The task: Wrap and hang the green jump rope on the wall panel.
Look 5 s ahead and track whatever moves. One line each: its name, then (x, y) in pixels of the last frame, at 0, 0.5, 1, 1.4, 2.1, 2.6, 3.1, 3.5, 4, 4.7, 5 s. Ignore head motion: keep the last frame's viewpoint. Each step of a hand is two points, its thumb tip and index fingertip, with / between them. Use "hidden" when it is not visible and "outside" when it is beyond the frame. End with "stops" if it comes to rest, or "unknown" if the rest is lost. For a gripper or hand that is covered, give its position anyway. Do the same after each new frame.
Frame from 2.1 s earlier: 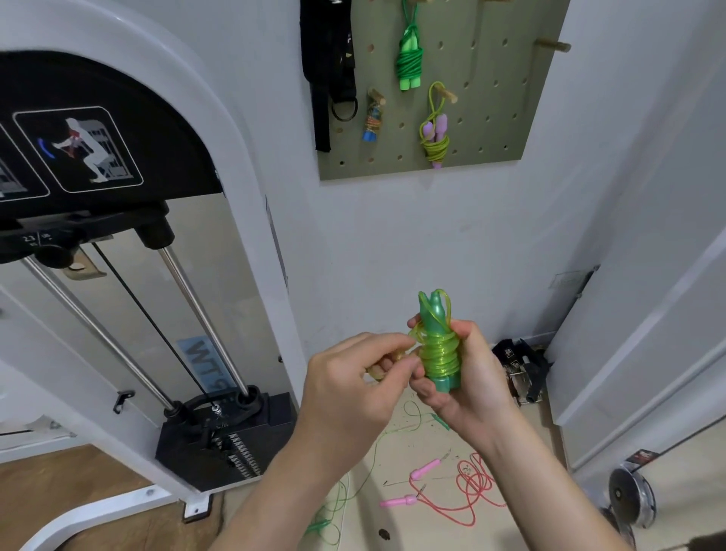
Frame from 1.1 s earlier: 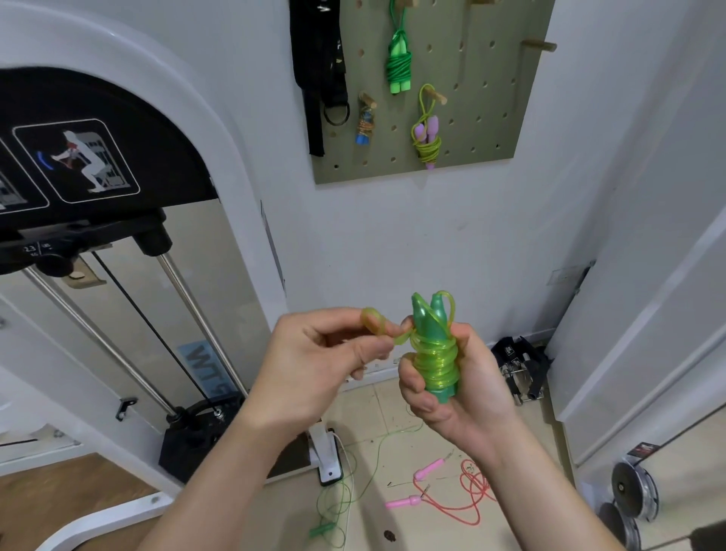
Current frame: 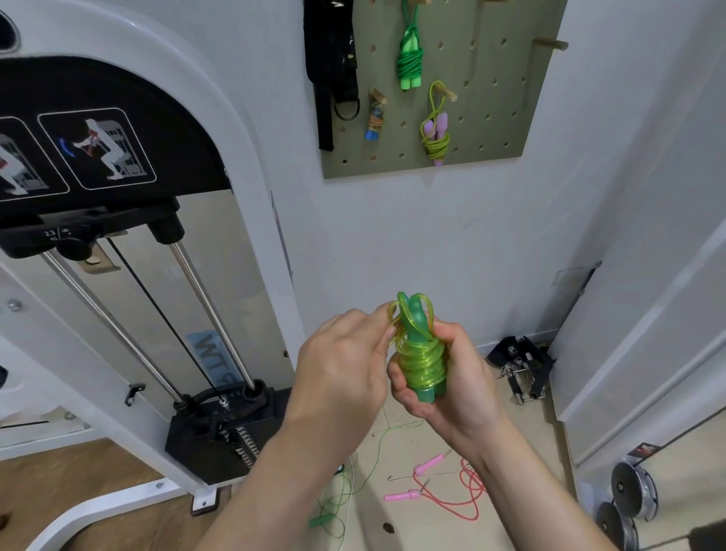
translucent lime-green jump rope with teal handles: (420, 350) (417, 356) (416, 364) (413, 362) (408, 358) (429, 345) (422, 353) (417, 335) (418, 344) (442, 361) (513, 355)
left hand: (388, 326)/(400, 319) (384, 335)/(385, 344) (395, 327)/(377, 344) (391, 315)/(374, 350) (382, 304)/(385, 344) (408, 348)/(399, 304) (388, 319)/(402, 303) (392, 306)/(398, 283) (419, 350)/(391, 376) (414, 306)/(423, 328) (471, 294)/(486, 315)
right hand: (422, 326)/(391, 335) (416, 330)/(391, 347) (418, 336)/(391, 362) (416, 333)/(384, 357) (412, 330)/(380, 339) (435, 322)/(402, 326) (427, 328)/(398, 334) (415, 321)/(410, 325) (401, 345)/(400, 333) (429, 377)/(425, 324) (480, 368)/(474, 345)

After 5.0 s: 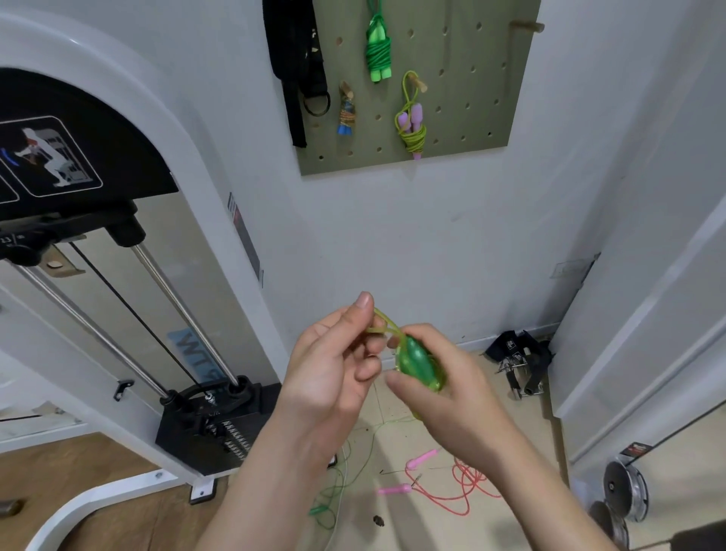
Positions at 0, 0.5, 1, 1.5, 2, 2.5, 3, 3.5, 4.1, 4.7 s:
translucent lime-green jump rope with teal handles: (417, 361) (470, 379) (390, 277) (359, 205) (430, 121) (475, 37) (450, 45) (445, 48) (445, 42) (445, 42)
left hand: (374, 299)/(385, 321) (448, 297)/(460, 310) (350, 216)/(365, 212) (340, 140)/(352, 138) (425, 61)/(435, 56) outside outside (445, 11)/outside (432, 94)/(432, 105) (338, 343)/(360, 337)
right hand: (389, 374)/(387, 350) (468, 337)/(452, 352) (372, 238)/(374, 244) (348, 151)/(349, 171) (439, 64)/(432, 82) outside (460, 2)/outside (451, 23)/(450, 5) (437, 81)/(431, 75) (370, 304)/(363, 308)

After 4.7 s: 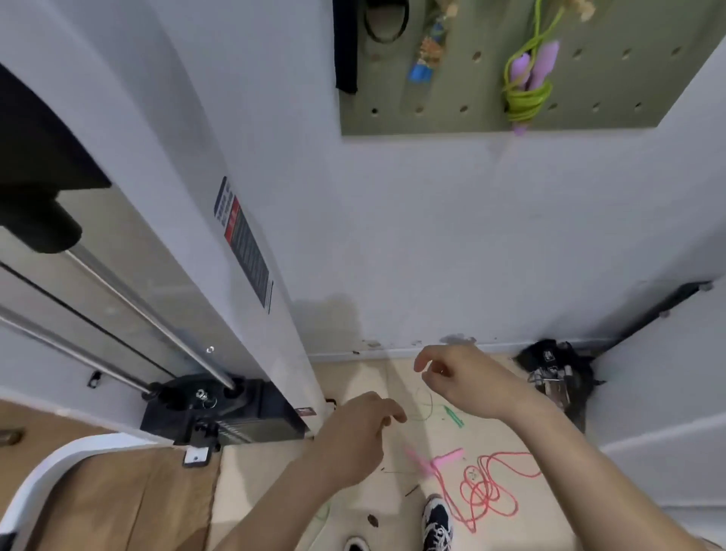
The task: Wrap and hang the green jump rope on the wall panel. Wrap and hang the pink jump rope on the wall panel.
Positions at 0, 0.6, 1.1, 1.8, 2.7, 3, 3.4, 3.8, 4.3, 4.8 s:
pink-handled jump rope with red cord: (474, 481) (474, 481) (474, 481) (462, 501) (577, 485) outside outside outside outside outside
left hand: (368, 422)/(401, 417) outside (420, 539)/(429, 535) (453, 543)/(455, 549) (580, 520)/(587, 527) (639, 481)/(664, 502) (535, 414)/(576, 450) outside outside outside
right hand: (425, 375)/(412, 377) outside/(393, 537) outside/(468, 531) (459, 524)/(456, 529) (711, 433)/(704, 426) outside outside outside outside outside

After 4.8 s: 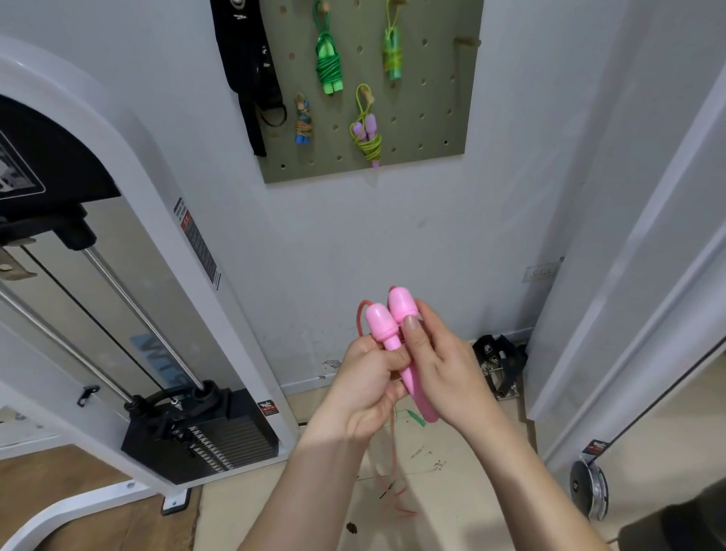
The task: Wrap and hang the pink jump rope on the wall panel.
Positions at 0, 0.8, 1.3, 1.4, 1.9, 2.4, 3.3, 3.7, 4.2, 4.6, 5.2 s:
pink-handled jump rope with red cord: (400, 343) (396, 368) (387, 374) (376, 373) (326, 352) (336, 328) (280, 380) (302, 342) (324, 342) (324, 350) (322, 356)
left hand: (413, 352)/(430, 339) (394, 290)/(409, 302) (373, 310)/(390, 316) (358, 308)/(381, 327) (298, 282)/(320, 323) (285, 341)/(300, 338) (262, 347)/(257, 345) (267, 347)/(272, 359) (281, 332)/(292, 356) (287, 338)/(295, 371) (285, 343)/(283, 383)
right hand: (407, 319)/(400, 304) (390, 390)/(371, 396) (366, 392)/(360, 393) (355, 387)/(352, 386) (263, 351)/(245, 344) (306, 342)/(302, 348) (257, 390)/(275, 382) (254, 366)/(241, 377) (294, 363)/(306, 379) (306, 366)/(313, 373) (296, 378)/(295, 384)

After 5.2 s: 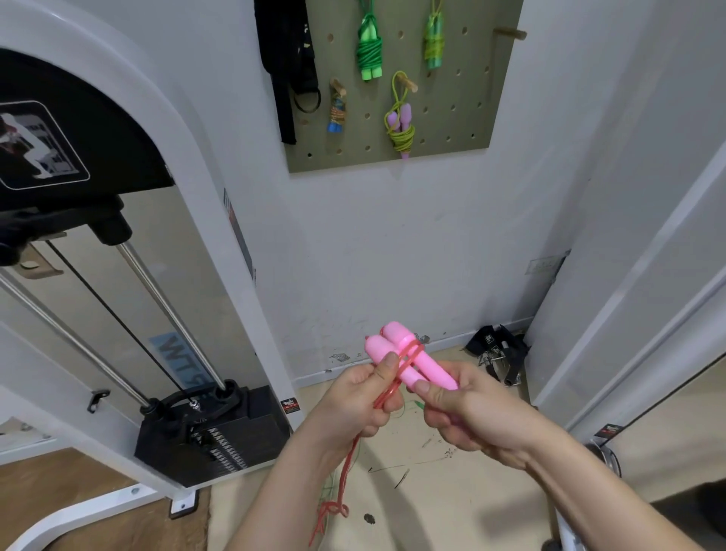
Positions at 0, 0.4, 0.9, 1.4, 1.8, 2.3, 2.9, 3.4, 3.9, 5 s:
pink-handled jump rope with red cord: (410, 358) (421, 328) (397, 397) (367, 431) (361, 358) (384, 318) (387, 320) (381, 373) (356, 379) (380, 303)
left hand: (404, 349)/(400, 390) (399, 377)/(395, 384) (410, 391)/(410, 370) (394, 370)/(393, 382) (366, 363)/(368, 370) (382, 345)/(396, 351) (370, 374)/(386, 357) (384, 343)/(391, 341) (379, 331)/(383, 344) (394, 338)/(398, 334)
right hand: (409, 384)/(408, 390) (424, 347)/(431, 354) (426, 410)/(430, 404) (369, 415)/(422, 419) (384, 315)/(397, 345) (416, 294)/(422, 319) (405, 307)/(419, 317) (385, 323)/(409, 349) (360, 290)/(396, 324) (402, 261)/(419, 280)

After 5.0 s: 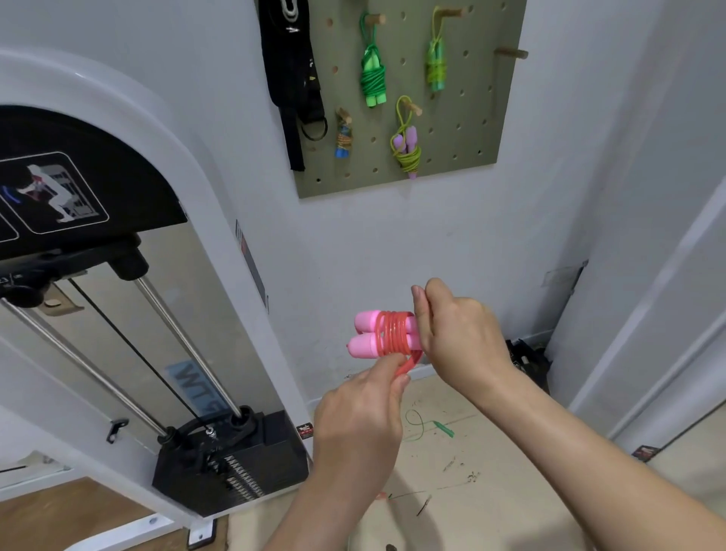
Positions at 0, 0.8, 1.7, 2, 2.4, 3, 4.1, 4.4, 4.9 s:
pink-handled jump rope with red cord: (392, 335) (419, 394) (378, 308) (389, 328) (407, 424) (397, 379) (426, 352) (431, 373) (421, 391)
left hand: (408, 372)/(412, 367) (427, 354)/(411, 360) (350, 292)/(367, 343) (348, 304)/(360, 354) (386, 434)/(384, 393) (369, 355)/(367, 362) (399, 338)/(387, 374) (385, 346)/(384, 369) (388, 353)/(385, 383)
right hand: (413, 291)/(431, 310) (392, 309)/(430, 325) (360, 338)/(371, 310) (381, 333)/(375, 335) (424, 428)/(390, 425) (397, 396)/(425, 381) (421, 366)/(436, 372) (428, 380)/(434, 390) (428, 408)/(419, 405)

